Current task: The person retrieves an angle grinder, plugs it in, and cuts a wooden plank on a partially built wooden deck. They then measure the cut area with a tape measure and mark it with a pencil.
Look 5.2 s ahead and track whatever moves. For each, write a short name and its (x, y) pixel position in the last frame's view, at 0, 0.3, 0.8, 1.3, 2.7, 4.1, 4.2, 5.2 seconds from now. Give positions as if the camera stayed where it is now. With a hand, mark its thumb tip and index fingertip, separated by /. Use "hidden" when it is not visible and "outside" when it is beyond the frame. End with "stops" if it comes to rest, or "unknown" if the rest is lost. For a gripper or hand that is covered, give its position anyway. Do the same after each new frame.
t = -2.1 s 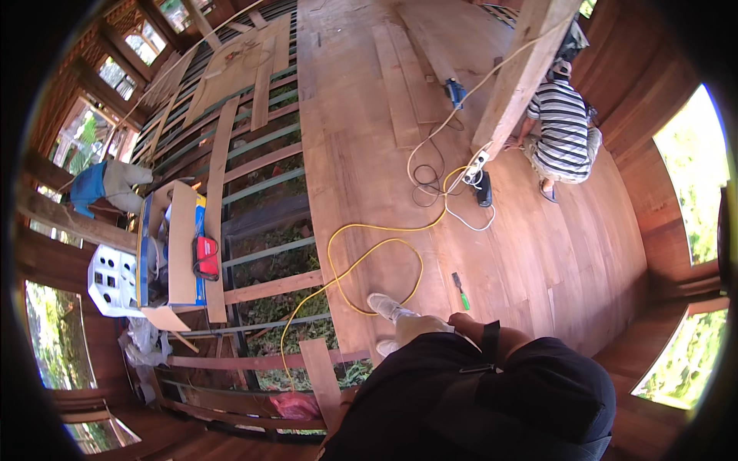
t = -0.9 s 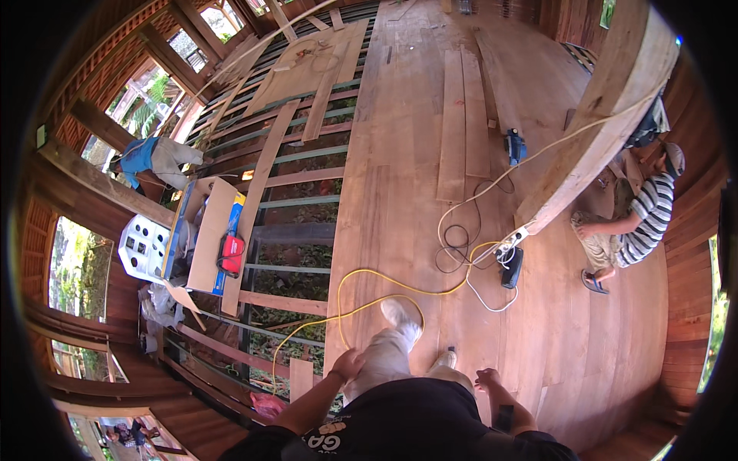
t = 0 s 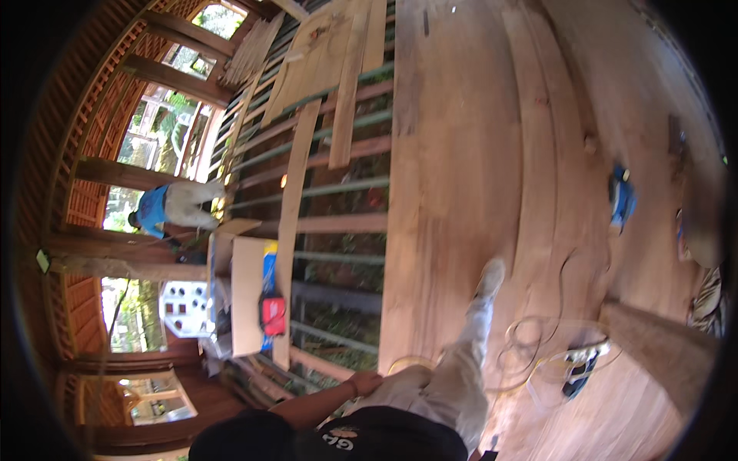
left hand: (382, 382)/(380, 384) (406, 297)/(405, 296) (414, 238)/(419, 239) (377, 222)/(380, 230) (274, 240)/(281, 240) (237, 254)/(245, 259) (236, 255)/(244, 261) (238, 246)/(245, 252)
right hand: (478, 414)/(476, 417) (521, 347)/(521, 351) (561, 205)/(565, 206) (464, 114)/(472, 115) (261, 169)/(270, 169) (220, 209)/(224, 207) (219, 210)/(224, 207) (226, 253)/(224, 258)

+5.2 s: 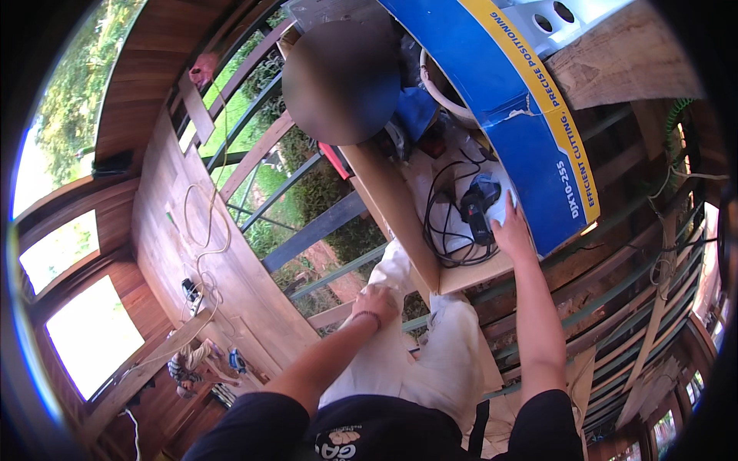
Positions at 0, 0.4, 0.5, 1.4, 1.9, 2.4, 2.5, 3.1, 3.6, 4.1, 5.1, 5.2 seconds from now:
angle grinder with black cord: hidden hidden hidden hidden hidden hidden hidden (385, 108) (413, 262) (415, 359) outside outside
cardboard box with blue and yellow flap: (455, 144) (465, 125) (461, 123) (443, 117) stops
blue and gray work glove: (400, 124) (400, 124) (400, 124) (369, 5) (376, 83) (391, 87) (390, 96) (402, 82) (402, 82) (402, 82) (402, 82) hidden
left hand: (395, 308)/(389, 290) (392, 300)/(387, 287) (391, 298)/(386, 286) (392, 297)/(385, 286) (388, 297)/(383, 287) (382, 292)/(378, 283) (380, 293)/(376, 284) (382, 294)/(376, 284) (376, 290)/(380, 276) (385, 359)/(407, 341) outside outside
right hand: (494, 224)/(507, 197) (601, 195)/(628, 179) (576, 183)/(599, 166) outside (388, 150)/(392, 136) (395, 118)/(399, 101) (385, 123)/(392, 104) (397, 129)/(417, 122) (437, 319)/(443, 304) (445, 391)/(453, 362) (371, 446)/(370, 439) (365, 458)/(366, 452)

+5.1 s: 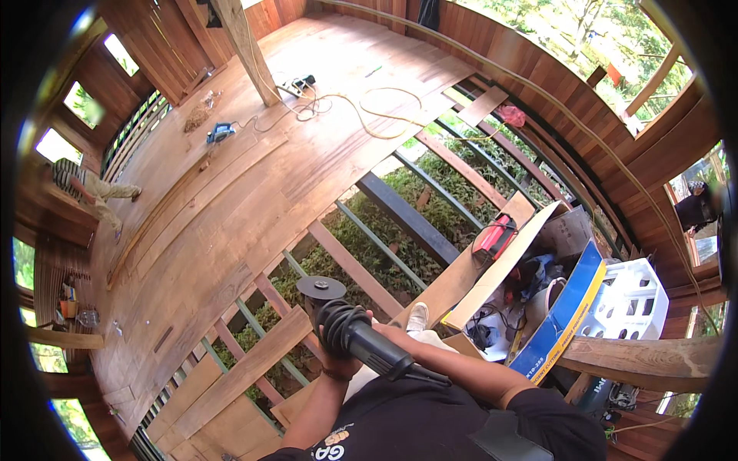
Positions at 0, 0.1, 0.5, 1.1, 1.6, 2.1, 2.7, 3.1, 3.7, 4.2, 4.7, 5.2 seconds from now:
angle grinder with black cord: (352, 331) (347, 332) (345, 327) (269, 316) (237, 352) (253, 350) (224, 379) (225, 407) (238, 391) (233, 394) (246, 354) (262, 359)
left hand: (315, 327)/(354, 309) (308, 329)/(347, 306) (358, 328)/(352, 305) (229, 320)/(242, 296) (203, 349)/(216, 324) (205, 373)/(221, 331) (187, 402)/(193, 364) (189, 422)/(197, 383) (194, 409)/(204, 365) (174, 408)/(185, 367) (206, 381)/(217, 333) (231, 367)/(229, 340)
right hand: (367, 338)/(363, 333) (377, 339)/(375, 337) (416, 334)/(409, 329) (499, 253)/(494, 259) (542, 209)/(540, 217) (383, 333)/(364, 320) (437, 276)/(432, 274) (481, 224)/(480, 220) (418, 294)/(405, 296) (489, 199)/(486, 206) (393, 391)/(346, 378) (392, 351)/(398, 348)

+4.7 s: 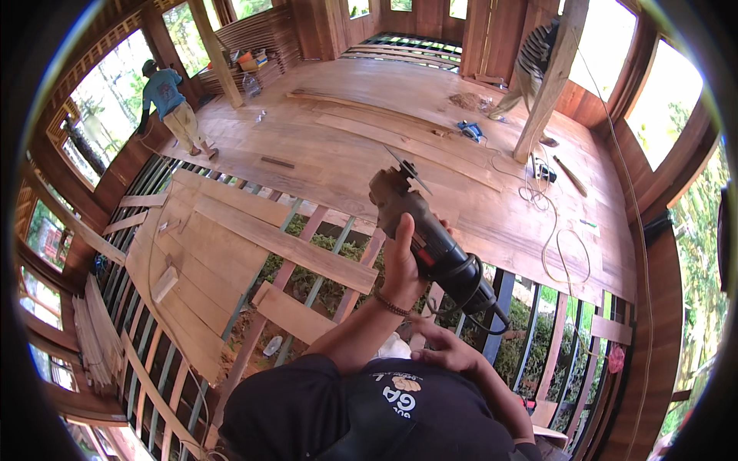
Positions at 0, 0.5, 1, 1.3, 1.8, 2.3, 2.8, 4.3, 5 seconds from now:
angle grinder with black cord: (429, 240) (426, 253) (374, 225) (363, 252) (312, 218) (211, 199) (215, 195) (437, 94) (478, 79)
left hand: (396, 215)/(426, 213) (416, 232)/(419, 223) (380, 223)/(365, 204) (335, 226)/(370, 222) (255, 206)/(297, 186) (150, 220)/(174, 174) (143, 219)/(161, 172) (419, 71)/(427, 71) (475, 66)/(473, 72)
right hand: (423, 361)/(411, 324) (446, 347)/(444, 352) (509, 373)/(509, 369) (531, 350)/(534, 343) (465, 360)/(469, 362) (484, 413)/(484, 416) (537, 401)/(521, 400) (607, 221)/(610, 223) (578, 123)/(581, 127)

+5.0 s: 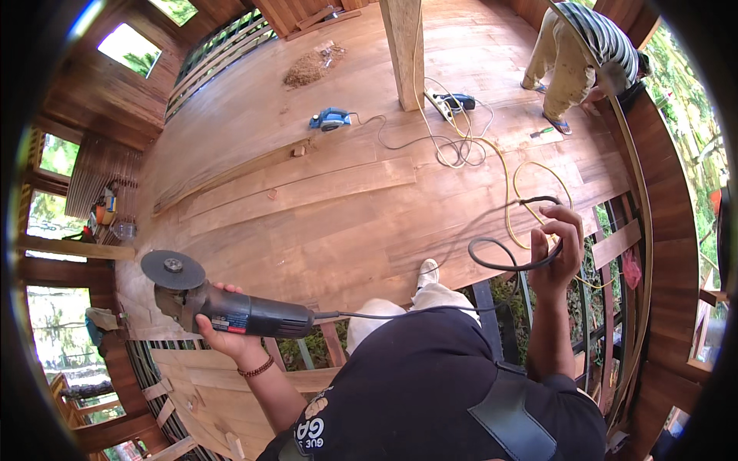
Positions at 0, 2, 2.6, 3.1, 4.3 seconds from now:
angle grinder with black cord: (228, 309) (326, 93) (340, 95) (241, 55) (136, 75)
left hand: (195, 317)/(209, 285) (283, 73)/(350, 62) (284, 80)/(384, 52) (185, 64)/(236, 16) (90, 107)/(100, 74)

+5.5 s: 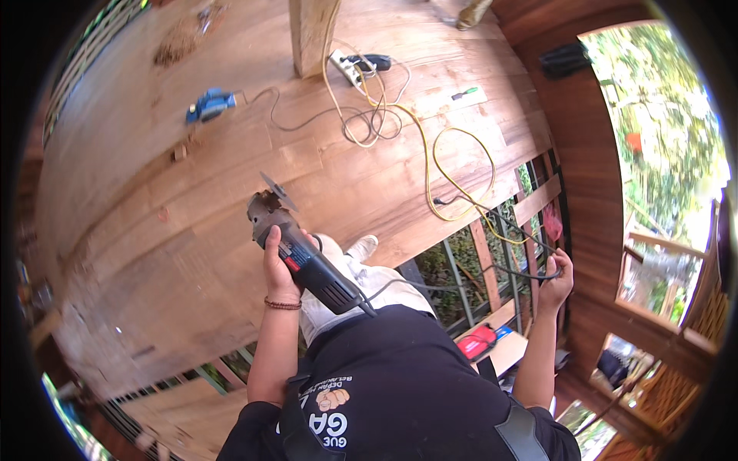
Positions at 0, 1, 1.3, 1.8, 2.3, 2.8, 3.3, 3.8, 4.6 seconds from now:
angle grinder with black cord: (302, 256) (356, 188) (430, 160) (423, 130) (385, 99) (375, 80) (369, 86) (357, 88) (356, 86)
left hand: (267, 227)/(293, 230) (327, 162)/(348, 172) (407, 137)/(421, 148) (420, 120)/(409, 122) (390, 93)/(377, 90) (375, 72)/(361, 69) (369, 79)/(356, 77) (360, 83)/(348, 80) (363, 80)/(345, 79)
right hand: (551, 262)/(552, 263) (490, 182)/(493, 178) (494, 136)/(494, 133) (463, 149)/(462, 151) (420, 134)/(416, 128) (392, 63)/(392, 67) (359, 63)/(362, 67) stops

